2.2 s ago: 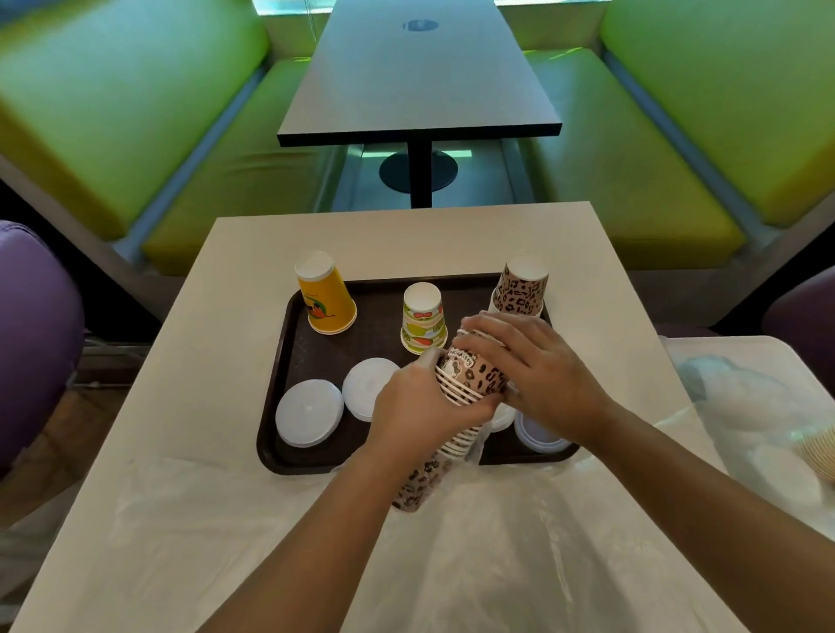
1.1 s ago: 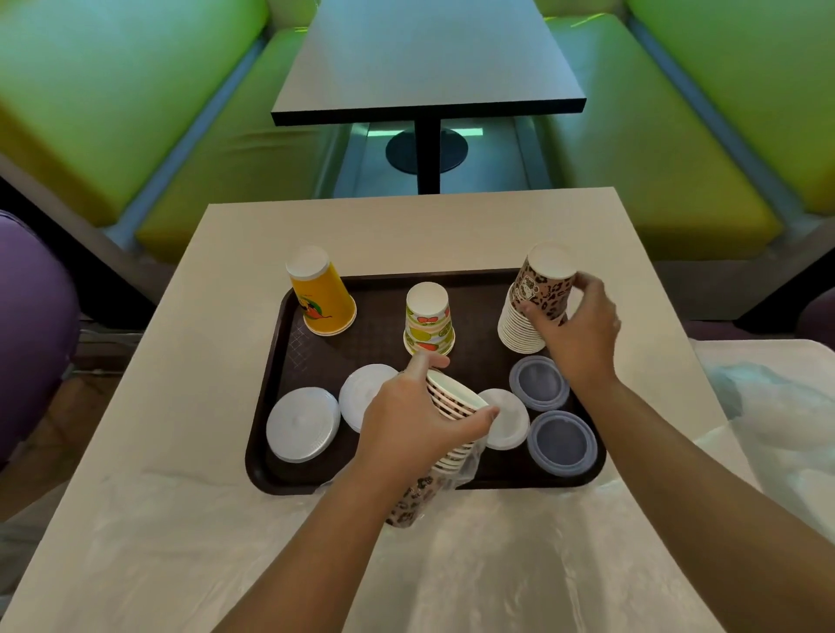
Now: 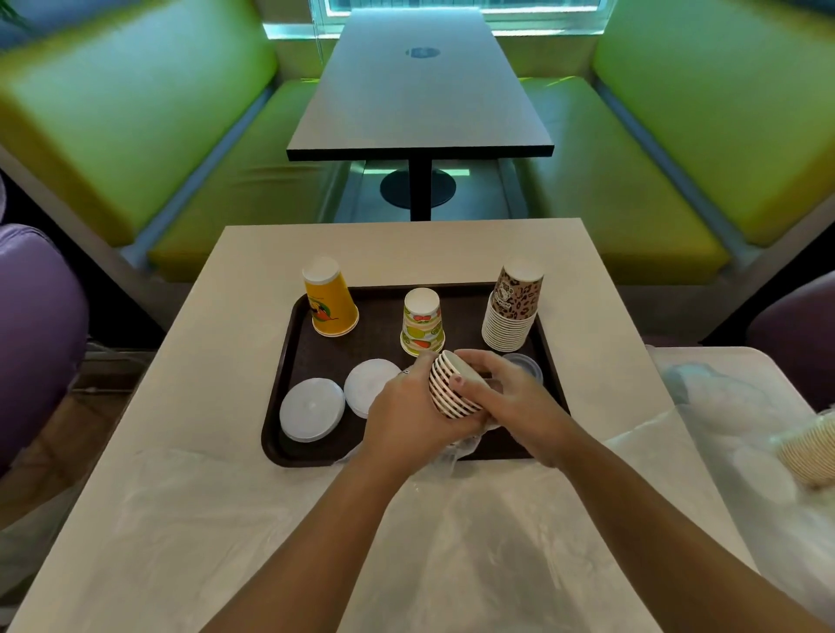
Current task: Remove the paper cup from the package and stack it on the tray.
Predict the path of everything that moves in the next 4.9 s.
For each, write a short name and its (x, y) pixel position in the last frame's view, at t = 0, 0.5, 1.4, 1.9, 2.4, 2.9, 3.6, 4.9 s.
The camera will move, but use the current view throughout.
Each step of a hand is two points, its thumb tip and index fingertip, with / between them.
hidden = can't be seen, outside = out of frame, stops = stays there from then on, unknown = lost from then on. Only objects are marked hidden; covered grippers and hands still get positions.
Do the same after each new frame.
leopard-print paper cup: (461, 373) (476, 360) (535, 255) (518, 283) stops
clear plastic sleeve of leopard-print cups: (446, 454) (445, 446) (444, 436) (438, 432) (437, 437) (443, 443) (446, 446) (441, 439)
left hand: (494, 412)/(454, 351) (486, 402)/(452, 351) (480, 384)/(445, 342) (477, 383)/(439, 347) (477, 394)/(439, 352) (483, 401)/(450, 357) (492, 388)/(458, 343) (483, 388)/(448, 349)
right hand: (448, 375)/(448, 350) (484, 345)/(467, 320) (507, 275)/(548, 246) (495, 303)/(529, 276) (437, 368)/(438, 322) (453, 361)/(450, 318) (448, 358)/(448, 313) (455, 346)/(456, 348)

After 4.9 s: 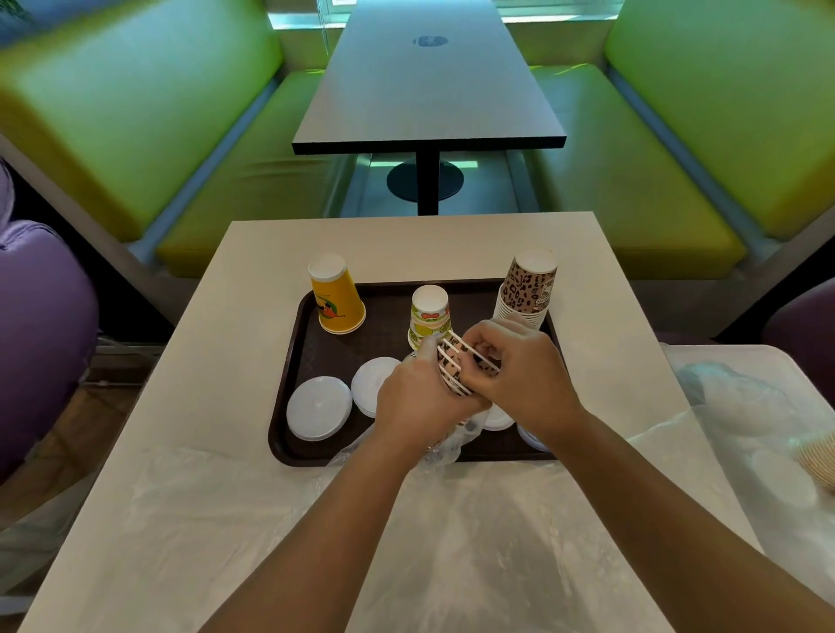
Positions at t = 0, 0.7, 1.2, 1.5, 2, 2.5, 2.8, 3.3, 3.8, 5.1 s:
stack of leopard-print paper cups: (446, 398) (445, 402) (447, 398) (445, 397) (444, 393) (465, 394) (469, 395) (458, 431) (461, 420) (444, 406)
leopard-print paper cup: (467, 363) (474, 345) (526, 261) (535, 261) (532, 274) (531, 276) (531, 276) (531, 276) (531, 276) hidden
leopard-print paper cup: hidden hidden hidden hidden hidden hidden (487, 375) (487, 375) (489, 361) (534, 268)
clear plastic sleeve of leopard-print cups: (450, 441) (454, 438) (450, 435) (451, 432) (450, 429) (466, 438) (467, 444) (474, 451) (474, 443) (449, 432)
left hand: (494, 389)/(457, 349) (489, 384)/(458, 337) (490, 371)/(457, 338) (488, 372)/(453, 343) (484, 372)/(449, 340) (505, 399)/(470, 338) (513, 407)/(477, 350) (515, 406)/(488, 359) (510, 392)/(483, 354) (487, 375)/(445, 334)
right hand: (464, 348)/(465, 348) (489, 343)/(467, 298) (503, 292)/(536, 233) (509, 280)/(544, 251) (526, 276)/(584, 237) (461, 387)/(466, 343) (476, 378)/(481, 335) (496, 361)/(490, 337) (506, 377)/(467, 337) (466, 374)/(488, 317)

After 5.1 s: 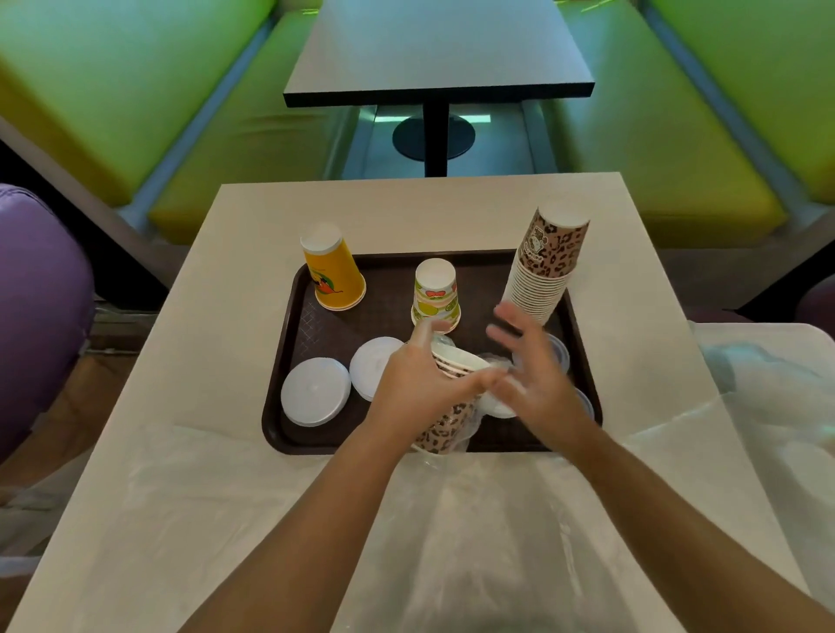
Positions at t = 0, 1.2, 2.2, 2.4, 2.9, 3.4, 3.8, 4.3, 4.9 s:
stack of leopard-print paper cups: (449, 398) (497, 389) (476, 393) (473, 396) (477, 395) (461, 388) (460, 384) (469, 378) (461, 373)
leopard-print paper cup: hidden hidden hidden hidden hidden (473, 348) (495, 324) (576, 198) (558, 229)
clear plastic sleeve of leopard-print cups: (454, 427) (471, 423) (493, 439) (493, 441) (492, 444) (473, 444) (470, 440) (475, 431) (470, 427)
left hand: (498, 365)/(452, 316) (484, 440)/(476, 392) (511, 384)/(480, 334) (506, 375)/(473, 348) (509, 367)/(476, 341) (505, 369)/(458, 336) (502, 360)/(471, 325) (515, 368)/(460, 307) (505, 373)/(454, 325)
right hand: (474, 367)/(501, 300) (491, 371)/(501, 299) (486, 357)/(474, 334) (486, 355)/(473, 332) (491, 345)/(487, 320) (487, 336)/(484, 326) (521, 366)/(472, 303) (537, 224)/(590, 182) (539, 246)/(620, 179)

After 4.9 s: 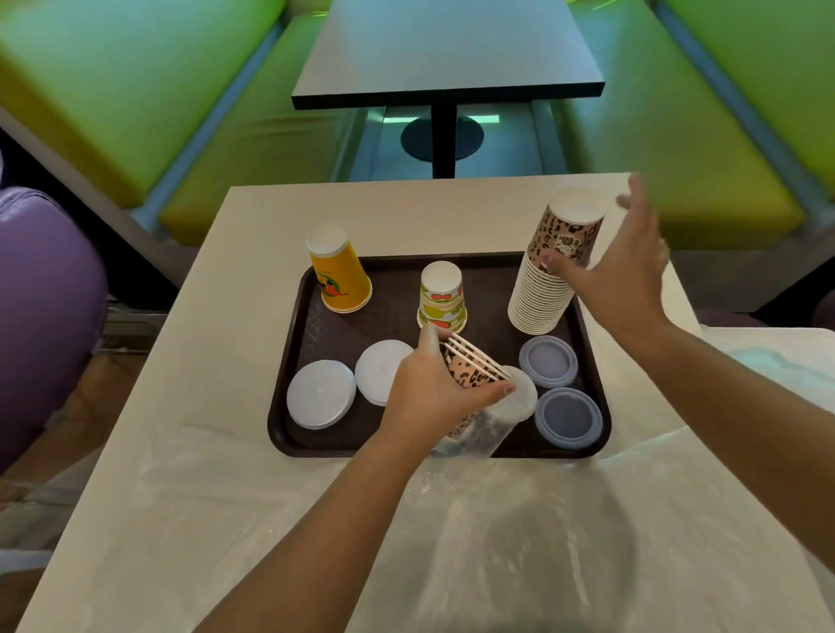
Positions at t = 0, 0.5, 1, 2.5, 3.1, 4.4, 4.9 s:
stack of leopard-print paper cups: (466, 378) (485, 386) (544, 268) (570, 223) stops
clear plastic sleeve of leopard-print cups: (475, 433) (492, 440) (491, 427) (516, 453) hidden hidden hidden
left hand: (510, 379)/(459, 329) (522, 391)/(489, 341) (493, 377)/(480, 330) (463, 510)/(446, 430) (344, 562)/(329, 491) (383, 530)/(376, 468) (358, 529)/(355, 472)
right hand: (546, 249)/(630, 181) (506, 406)/(466, 354) (534, 302)/(558, 221) (557, 443)/(544, 442) (636, 508)/(616, 491) (443, 523)/(458, 477) (562, 526)/(590, 476)

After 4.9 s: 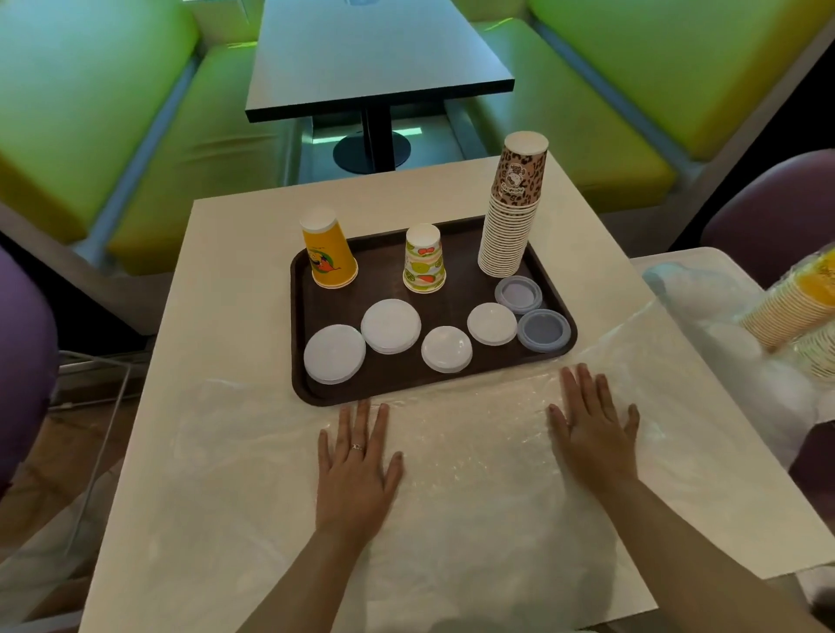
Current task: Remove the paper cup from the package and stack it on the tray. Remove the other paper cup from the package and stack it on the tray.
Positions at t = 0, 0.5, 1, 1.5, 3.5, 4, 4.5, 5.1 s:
sleeved stack of fruit-print paper cups: (814, 355) (814, 355) (814, 355) (814, 355) (825, 343) (793, 361) (757, 380) (723, 347)
left hand: (395, 451)/(380, 411) (367, 450)/(341, 408) (444, 388)/(434, 370) (748, 248)/(717, 229) outside unknown
right hand: (557, 406)/(569, 369) (555, 408)/(566, 371) (568, 383)/(579, 351) (813, 268)/(804, 242) (829, 367)/outside unknown

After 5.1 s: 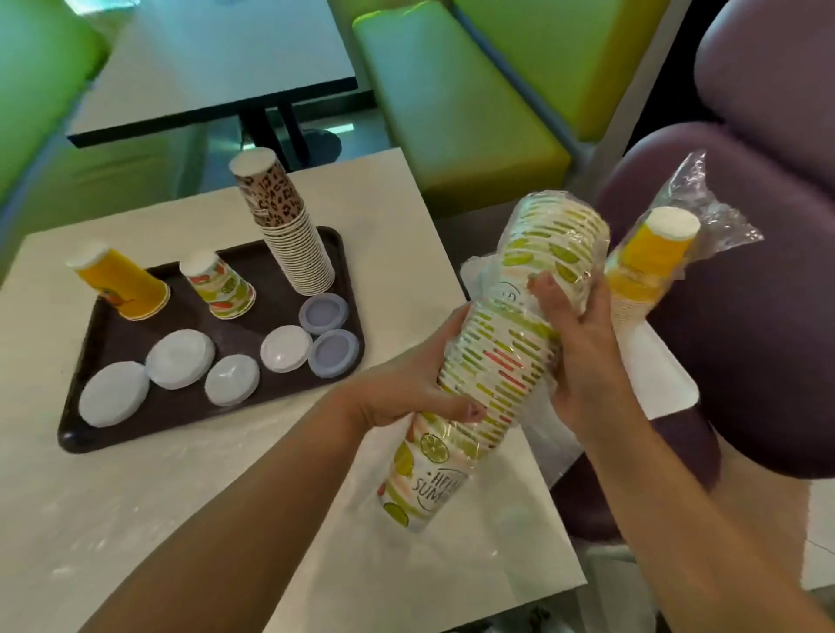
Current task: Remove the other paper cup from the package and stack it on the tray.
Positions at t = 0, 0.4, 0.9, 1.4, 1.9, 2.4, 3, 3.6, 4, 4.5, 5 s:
sleeved stack of fruit-print paper cups: (496, 359) (268, 389) (107, 411) (136, 422) (182, 445) (168, 450) (116, 469) (134, 456) (20, 453) (71, 460) (86, 452)
left hand: (490, 418)/(494, 315) (262, 478)/(294, 376) (156, 493)/(154, 410) (167, 505)/(163, 422) (198, 521)/(177, 498) (143, 522)/(100, 430) (207, 530)/(194, 483) (145, 528)/(135, 431) (113, 465)/(70, 393) (175, 436)/(122, 358) (185, 403)/(140, 344)
right hand: (535, 280)/(564, 245) (201, 374)/(297, 281) (61, 463)/(93, 353) (79, 503)/(127, 379) (133, 536)/(167, 453) (175, 542)/(192, 469) outside (77, 535)/(133, 454) (3, 411)/(96, 325) (128, 404)/(168, 366) (162, 382)/(183, 358)

